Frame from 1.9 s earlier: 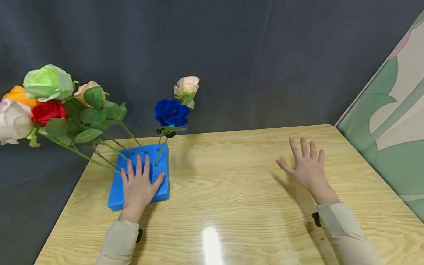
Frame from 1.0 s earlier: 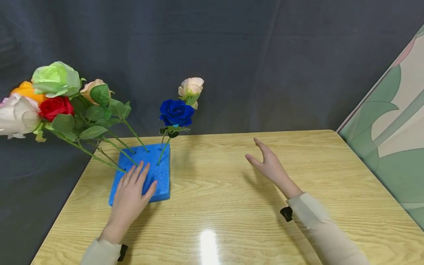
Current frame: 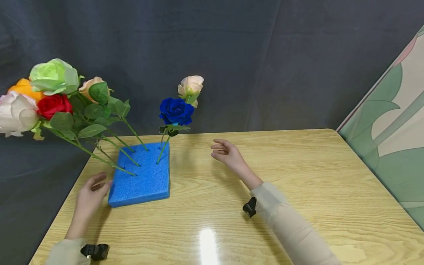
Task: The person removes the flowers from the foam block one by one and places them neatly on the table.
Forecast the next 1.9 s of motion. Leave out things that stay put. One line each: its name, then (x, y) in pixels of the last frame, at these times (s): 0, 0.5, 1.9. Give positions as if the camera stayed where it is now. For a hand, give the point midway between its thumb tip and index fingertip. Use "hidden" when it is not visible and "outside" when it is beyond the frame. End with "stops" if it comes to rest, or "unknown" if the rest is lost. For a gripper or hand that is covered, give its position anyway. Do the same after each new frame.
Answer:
left hand: (112, 177) (119, 175) (121, 174)
right hand: (217, 147) (206, 148) (185, 149)

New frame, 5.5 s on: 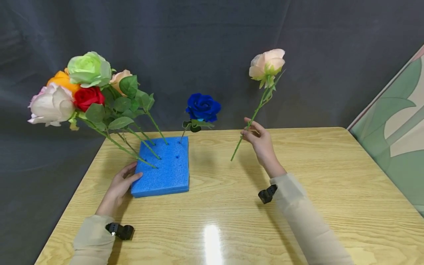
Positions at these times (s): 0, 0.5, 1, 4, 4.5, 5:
peach rose with green stem: (266, 81) (307, 84) (323, 91) hidden (326, 139) (326, 139)
right hand: (248, 125) (287, 129) (323, 134) unknown

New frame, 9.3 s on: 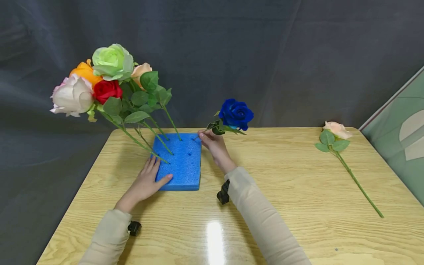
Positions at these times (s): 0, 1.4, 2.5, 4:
dark blue rose with thin stem: (229, 120) (260, 94) (262, 98) (304, 116)
right hand: (204, 134) (225, 120) (254, 134) (309, 148)

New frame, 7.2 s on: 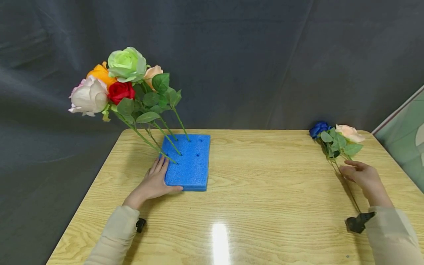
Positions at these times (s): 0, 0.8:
dark blue rose with thin stem: (327, 142) (323, 133)

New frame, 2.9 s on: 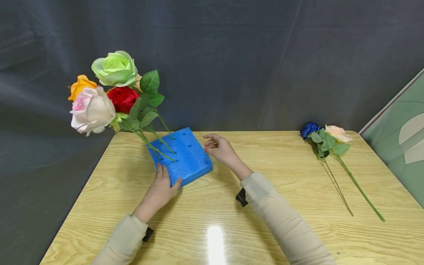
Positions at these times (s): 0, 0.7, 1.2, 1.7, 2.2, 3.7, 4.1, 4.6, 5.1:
blue foam block: (180, 157) (180, 157) (179, 157) (179, 157) hidden (177, 158) (173, 159) (168, 160) (167, 159)
white and pink rose: (99, 117) (99, 117) (99, 117) (99, 117) (99, 117) (212, 91) (215, 93) (212, 93) (209, 95)
left hand: (176, 172) (181, 177) (167, 168) (168, 167) unknown
right hand: (208, 143) (200, 146) (191, 150) (180, 155) (172, 155) (189, 142) (190, 143) (186, 145) (187, 145)

